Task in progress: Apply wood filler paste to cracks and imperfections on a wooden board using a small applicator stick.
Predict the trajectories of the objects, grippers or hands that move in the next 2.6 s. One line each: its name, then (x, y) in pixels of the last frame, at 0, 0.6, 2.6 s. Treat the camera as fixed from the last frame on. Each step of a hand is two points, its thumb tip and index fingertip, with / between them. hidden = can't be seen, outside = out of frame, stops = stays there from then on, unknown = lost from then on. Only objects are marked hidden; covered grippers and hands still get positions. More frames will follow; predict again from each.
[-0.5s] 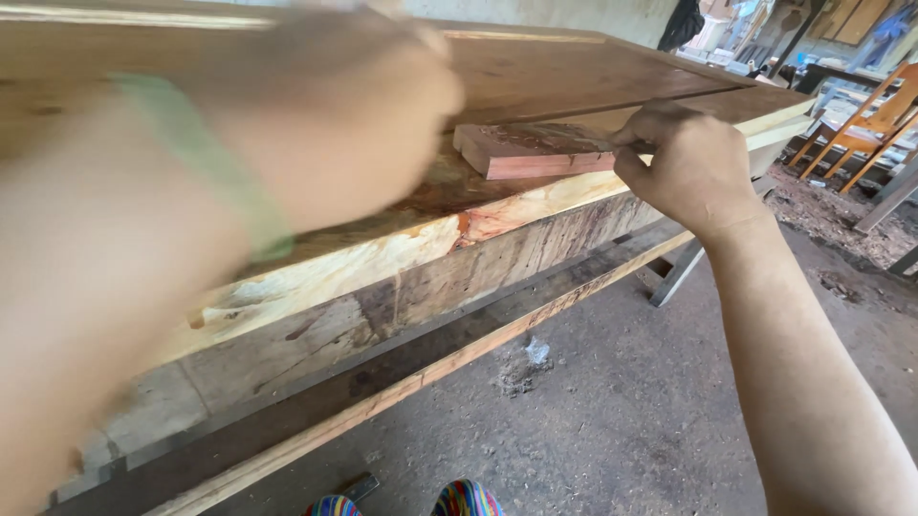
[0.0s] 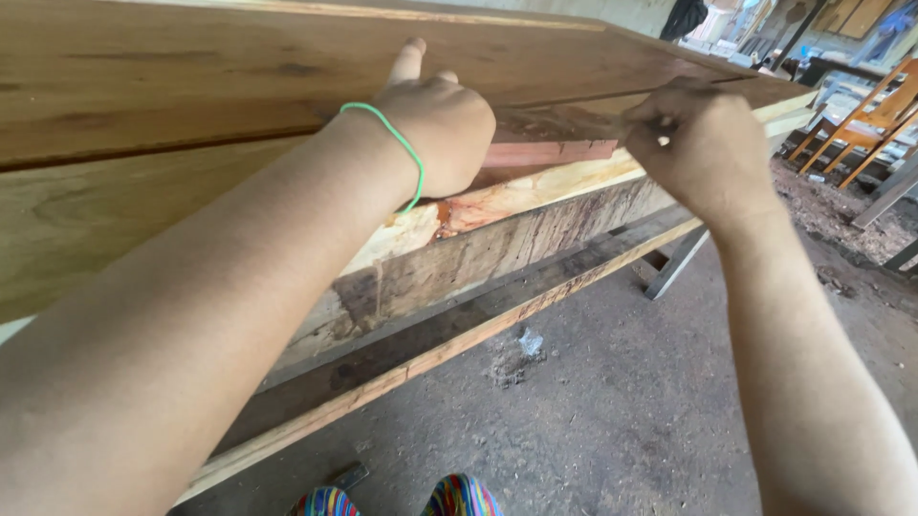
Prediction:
small wooden applicator stick: (591, 122) (584, 126) (518, 167)
right hand: (639, 128)/(636, 126) (633, 140)/(629, 138) (556, 133)/(541, 135)

